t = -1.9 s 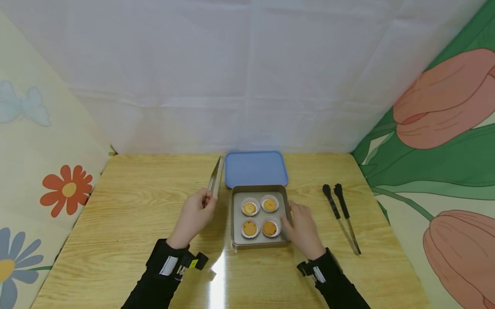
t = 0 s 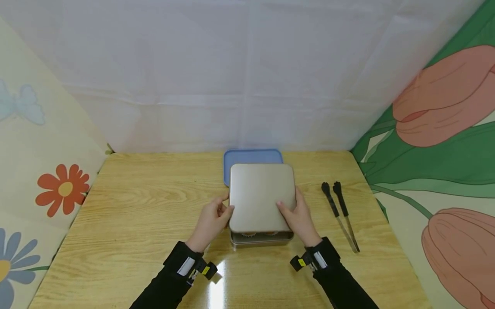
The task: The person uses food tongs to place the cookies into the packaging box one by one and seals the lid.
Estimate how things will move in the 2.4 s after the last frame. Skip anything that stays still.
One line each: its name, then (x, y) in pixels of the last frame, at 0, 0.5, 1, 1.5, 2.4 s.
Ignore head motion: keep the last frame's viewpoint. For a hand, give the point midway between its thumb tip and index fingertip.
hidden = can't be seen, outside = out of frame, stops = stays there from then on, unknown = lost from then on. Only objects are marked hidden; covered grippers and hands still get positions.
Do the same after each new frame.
square metal tin lid: (262, 197) (260, 208) stops
left hand: (225, 202) (225, 213) stops
right hand: (280, 193) (276, 203) (275, 207) stops

